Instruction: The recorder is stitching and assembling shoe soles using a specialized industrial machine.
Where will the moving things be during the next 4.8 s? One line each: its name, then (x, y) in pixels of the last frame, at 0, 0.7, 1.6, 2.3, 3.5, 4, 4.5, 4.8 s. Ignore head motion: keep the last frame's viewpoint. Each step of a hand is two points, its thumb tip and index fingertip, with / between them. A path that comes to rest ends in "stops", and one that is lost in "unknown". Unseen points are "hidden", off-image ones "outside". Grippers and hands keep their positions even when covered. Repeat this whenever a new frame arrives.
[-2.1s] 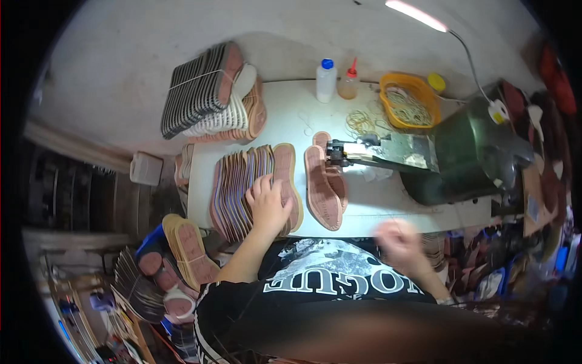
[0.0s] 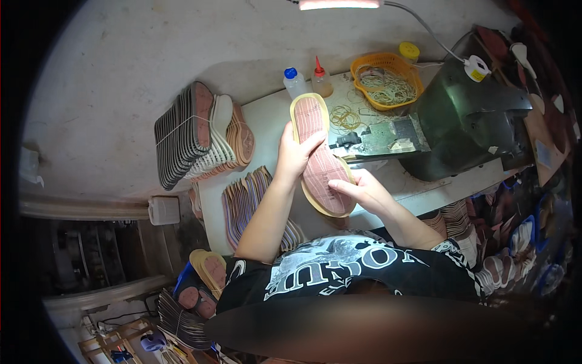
pink insole with tan edging: (320, 159) (331, 157) (310, 148) (306, 188) (329, 153) (317, 147) (303, 187) (292, 199)
left hand: (321, 133)/(311, 122) (328, 129)/(323, 128) (323, 150)/(312, 137) (324, 157)/(307, 165) (318, 118)/(296, 105) (325, 149)/(320, 138) (327, 161)/(317, 168) (312, 177)/(309, 177)
right hand: (332, 186)/(324, 184) (343, 198)/(334, 197) (336, 165)/(319, 173) (336, 162)/(326, 164) (333, 184)/(326, 188) (334, 163)/(322, 168) (335, 159)/(324, 165) (317, 189)/(308, 196)

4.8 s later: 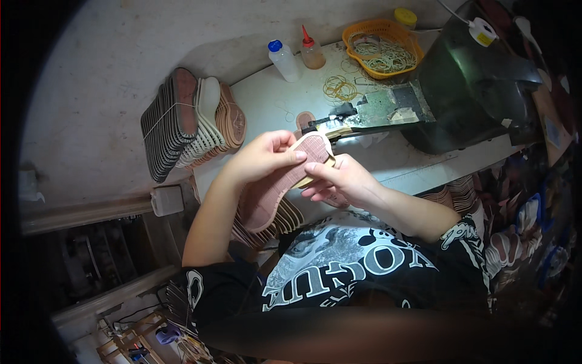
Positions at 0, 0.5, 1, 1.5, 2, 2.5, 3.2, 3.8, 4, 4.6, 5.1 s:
pink insole with tan edging: (284, 180) (313, 186) (311, 191) (310, 192) (307, 192) (305, 192) (306, 125) (290, 149) (299, 171) (338, 152) (296, 152)
left hand: (303, 155)/(301, 155) (323, 166)/(322, 146) (323, 176)/(323, 154) (323, 178)/(326, 157) (323, 183)/(332, 160) (328, 187)/(325, 172) (317, 124)/(313, 117) (313, 131)/(307, 132) (320, 137)/(312, 144) (328, 118)/(310, 138) (284, 120)/(290, 117)
right hand: (309, 167)/(302, 176) (350, 142)/(345, 152) (345, 152)/(346, 159) (342, 157)/(346, 158) (342, 162)/(344, 166) (346, 167)/(350, 169) (323, 141)/(309, 137) (329, 133)/(312, 134) (333, 134)/(319, 138) (358, 177)/(351, 176) (314, 182)/(309, 179)

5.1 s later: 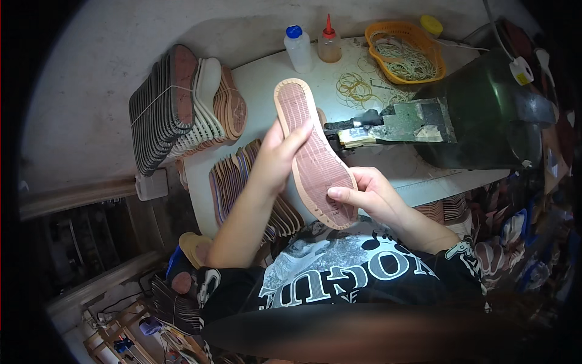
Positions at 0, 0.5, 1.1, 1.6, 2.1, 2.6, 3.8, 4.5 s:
pink insole with tan edging: (314, 157) (309, 167) (314, 177) (332, 163) (345, 134) (317, 165) (324, 197) (338, 164)
left hand: (304, 119)/(308, 115) (319, 170)/(314, 155) (317, 174)/(311, 157) (328, 141)/(322, 128) (332, 89)/(323, 94) (345, 205)/(306, 118) (345, 220)/(318, 156) (332, 162)/(322, 154)
right hand: (333, 193)/(324, 188) (340, 182)/(342, 177) (341, 183)/(344, 185) (354, 189)/(343, 189) (367, 152)/(352, 155) (352, 190)/(349, 131) (347, 205)/(336, 158) (361, 182)/(355, 165)

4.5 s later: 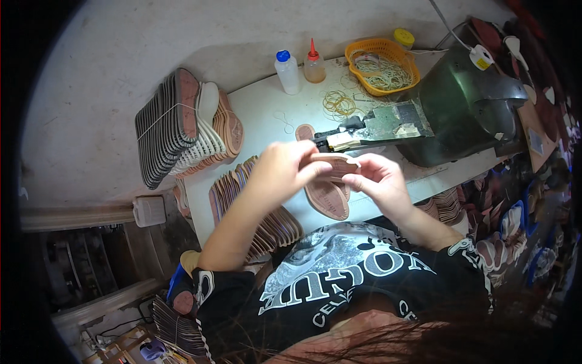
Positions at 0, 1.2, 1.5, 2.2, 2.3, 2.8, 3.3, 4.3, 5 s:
pink insole with tan edging: (327, 167) (303, 158) (303, 194) (337, 210) (339, 212) (336, 222) (294, 193) (304, 175) (304, 175)
pink insole with tan edging: hidden hidden hidden hidden hidden hidden hidden (282, 204) (296, 195)
left hand: (323, 166)/(312, 161) (323, 140)/(313, 138) (320, 155)/(311, 164) (334, 213)/(338, 196) (336, 216)/(342, 201) (348, 241)/(357, 232) (247, 204)/(241, 191) (276, 200)/(263, 193) (263, 190)/(266, 173)
right hand: (350, 180)/(343, 166) (345, 143)/(334, 165) (338, 157)/(330, 174) (349, 215)/(348, 188) (351, 219)/(349, 194) (361, 252)/(370, 232) (325, 214)/(320, 202) (306, 206)/(306, 203) (347, 194)/(332, 158)

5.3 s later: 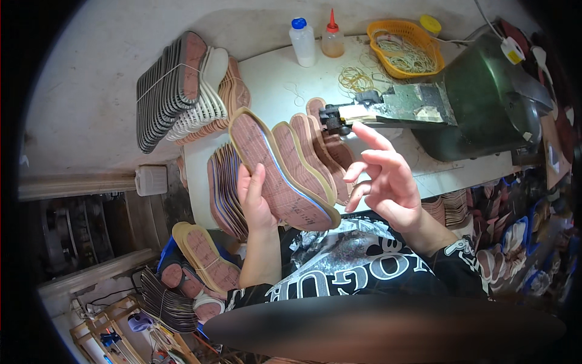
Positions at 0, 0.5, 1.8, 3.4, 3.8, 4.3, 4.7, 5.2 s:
pink insole with tan edging: (277, 175) (270, 166) (300, 167) (334, 161) (320, 146) (330, 129) (343, 122) (334, 117)
left hand: (259, 168)/(261, 151) (258, 165)/(252, 151) (295, 172)/(290, 157) (318, 154)/(321, 142) (313, 140)/(310, 132) (322, 99)/(317, 100) (334, 89)/(330, 91) (328, 81)/(315, 81)
right hand: (372, 199)/(364, 150) (396, 170)/(380, 133) (387, 154)/(363, 147) (353, 176)/(326, 178) (334, 165)/(346, 172) (341, 153)/(339, 153) (367, 149)/(360, 146) (345, 158)/(337, 161)

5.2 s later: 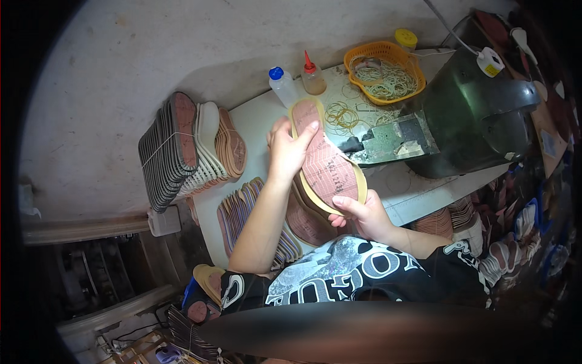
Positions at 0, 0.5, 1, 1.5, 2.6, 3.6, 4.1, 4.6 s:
pink insole with tan edging: (324, 162) (317, 156) (307, 166) (331, 205) (332, 156) (309, 169) (307, 197) (317, 214)
left hand: (315, 127)/(303, 125) (328, 158)/(321, 139) (325, 154)/(303, 150) (338, 160)/(326, 173) (319, 125)/(308, 141) (329, 158)/(316, 156) (319, 192)/(316, 180) (327, 210)/(324, 196)
right hand: (337, 201)/(331, 203) (337, 170)/(325, 176) (339, 166)/(327, 173) (339, 210)/(335, 208) (348, 193)/(340, 196) (343, 167)/(332, 179) (344, 191)/(347, 189) (356, 204)/(358, 198)

